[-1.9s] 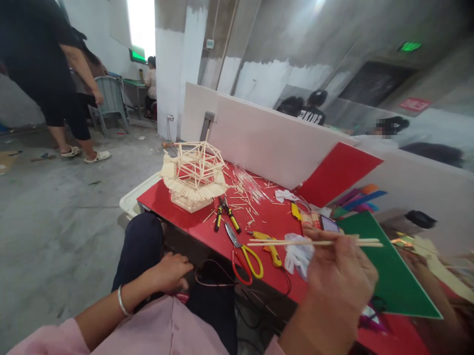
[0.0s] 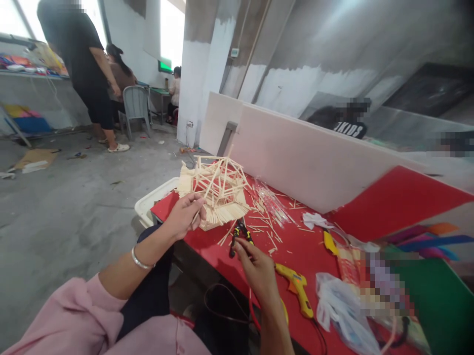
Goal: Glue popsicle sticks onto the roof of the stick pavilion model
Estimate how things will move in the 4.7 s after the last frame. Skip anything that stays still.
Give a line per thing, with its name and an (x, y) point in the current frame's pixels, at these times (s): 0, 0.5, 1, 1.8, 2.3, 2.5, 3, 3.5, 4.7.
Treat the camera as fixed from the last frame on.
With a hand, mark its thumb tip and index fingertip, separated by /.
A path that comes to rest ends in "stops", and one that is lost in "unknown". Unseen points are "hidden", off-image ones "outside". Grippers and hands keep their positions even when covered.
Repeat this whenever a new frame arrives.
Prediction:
left hand: (209, 198)/(203, 204) (212, 192)/(207, 196) (216, 187)/(213, 192) stops
right hand: (237, 245)/(233, 239) (237, 249)/(234, 243) (236, 255)/(232, 249) (235, 261)/(230, 255) (236, 263)/(231, 258) (236, 263)/(230, 258) (234, 264)/(229, 261) (230, 265)/(225, 260) (210, 187)/(215, 166)

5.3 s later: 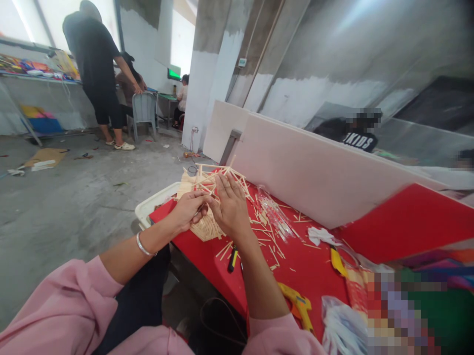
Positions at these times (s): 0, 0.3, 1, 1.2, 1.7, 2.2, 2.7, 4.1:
right hand: (208, 197)/(215, 176) (208, 197)/(214, 175) (209, 197)/(214, 175) (209, 197)/(214, 175) (209, 197)/(213, 176) (208, 197)/(214, 175) (218, 198)/(213, 175) (218, 200)/(213, 175)

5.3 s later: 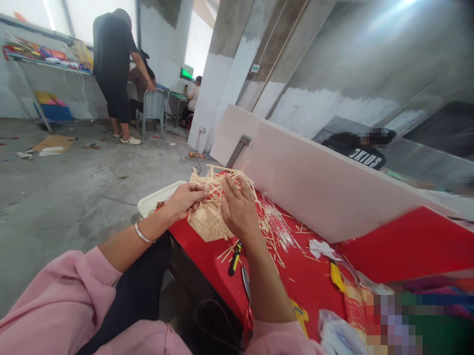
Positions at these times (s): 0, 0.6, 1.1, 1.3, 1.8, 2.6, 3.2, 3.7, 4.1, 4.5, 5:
left hand: (209, 193)/(206, 194) (200, 192)/(203, 191) (197, 190)/(203, 193) (197, 190)/(201, 197) (197, 190)/(199, 198) (198, 191)/(200, 200) (212, 204)/(212, 210) (212, 203)/(212, 208) (211, 201)/(210, 205) stops
right hand: (224, 199)/(222, 179) (220, 196)/(221, 178) (218, 196)/(220, 177) (218, 196)/(219, 176) (218, 196)/(219, 176) (218, 197)/(220, 177) (245, 228)/(252, 200) (259, 259)/(259, 238) (256, 263)/(255, 245) (255, 269)/(254, 251) (246, 283)/(244, 271)

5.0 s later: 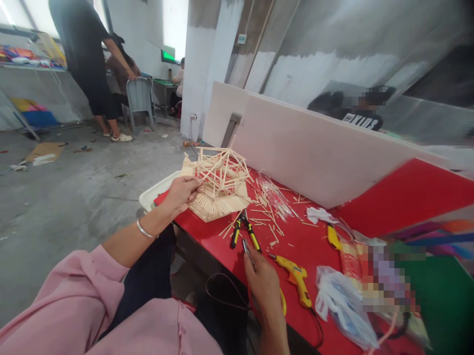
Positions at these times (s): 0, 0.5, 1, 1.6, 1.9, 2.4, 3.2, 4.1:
long thin wooden stick: (210, 175) (209, 174) (210, 174) (212, 175) (241, 210) (247, 222) (251, 238) (252, 241)
black and yellow pliers: (243, 229) (243, 229) (243, 229) (243, 229) (245, 226) (279, 232) (250, 264) (244, 268)
left hand: (204, 181)/(201, 186) (205, 181)/(201, 187) (205, 181)/(201, 187) (206, 184)/(203, 189) (231, 220)/(227, 225) (239, 234)/(234, 238) (232, 245)/(223, 252) (235, 242)/(229, 251)
right hand: (247, 253)/(245, 243) (243, 254)/(241, 248) (242, 254)/(238, 250) (241, 253)/(241, 244) (231, 233)/(252, 226) (280, 235)/(265, 242) (240, 302)/(235, 254) (237, 301)/(234, 256)

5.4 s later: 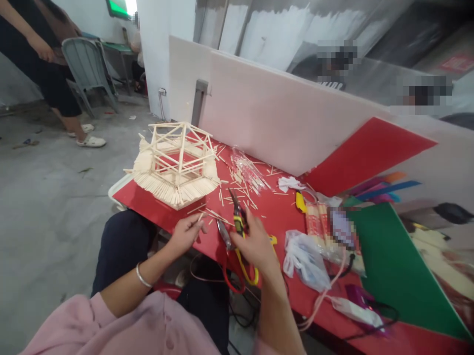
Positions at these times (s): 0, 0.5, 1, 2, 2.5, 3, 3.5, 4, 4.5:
long thin wooden stick: (199, 220) (189, 227) (188, 234) (184, 240) (174, 234) (181, 216) (174, 176) (169, 158) (171, 157)
black and yellow pliers: (238, 217) (223, 200) stops
red and yellow scissors: (235, 258) (235, 258) (236, 263) (208, 275) (229, 241) (232, 237) stops
left hand: (207, 218)/(210, 218) (196, 225)/(195, 229) (194, 234)/(197, 236) (195, 239)/(194, 246) (181, 220)/(179, 219) (173, 197)/(178, 205) (169, 189)/(170, 192) (170, 155)/(164, 166) (173, 154)/(167, 161)
right hand: (233, 229)/(237, 212) (233, 226)/(235, 213) (235, 270)/(243, 243) (199, 274)/(206, 248) (230, 246)/(233, 232) (181, 234)/(172, 237) (164, 199)/(161, 196) (186, 144)/(179, 138) (186, 139)/(181, 136)

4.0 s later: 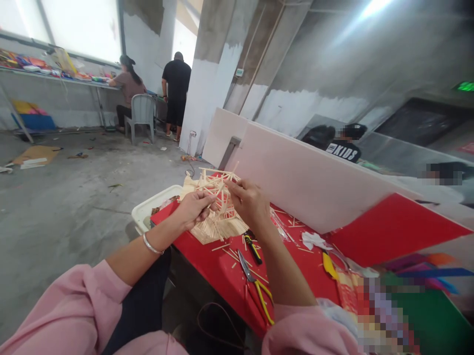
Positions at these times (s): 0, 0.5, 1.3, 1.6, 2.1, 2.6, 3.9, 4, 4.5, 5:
long thin wooden stick: (216, 196) (216, 195) (217, 193) (217, 192) (219, 192) (228, 210) (217, 196) (216, 195) (219, 190) (220, 190)
yellow hot glue gun: (297, 308) (297, 308) (297, 308) (297, 308) (297, 308) (297, 308) (341, 249) (307, 209) (259, 176) (259, 176)
left hand: (220, 195)/(213, 202) (220, 193)/(213, 198) (215, 196)/(213, 202) (215, 196)/(213, 202) (216, 198)/(213, 204) (228, 216)/(225, 221) (217, 204)/(213, 208) (215, 202)/(213, 206) (217, 197)/(214, 204) (218, 196)/(215, 202)
right hand: (233, 188)/(226, 182) (231, 183)/(225, 179) (230, 184)/(228, 181) (229, 185)/(227, 181) (245, 199)/(242, 191) (264, 249)/(264, 243) (321, 251)/(326, 258) (301, 215)/(303, 228) (262, 183)/(264, 185) (256, 183)/(266, 181)

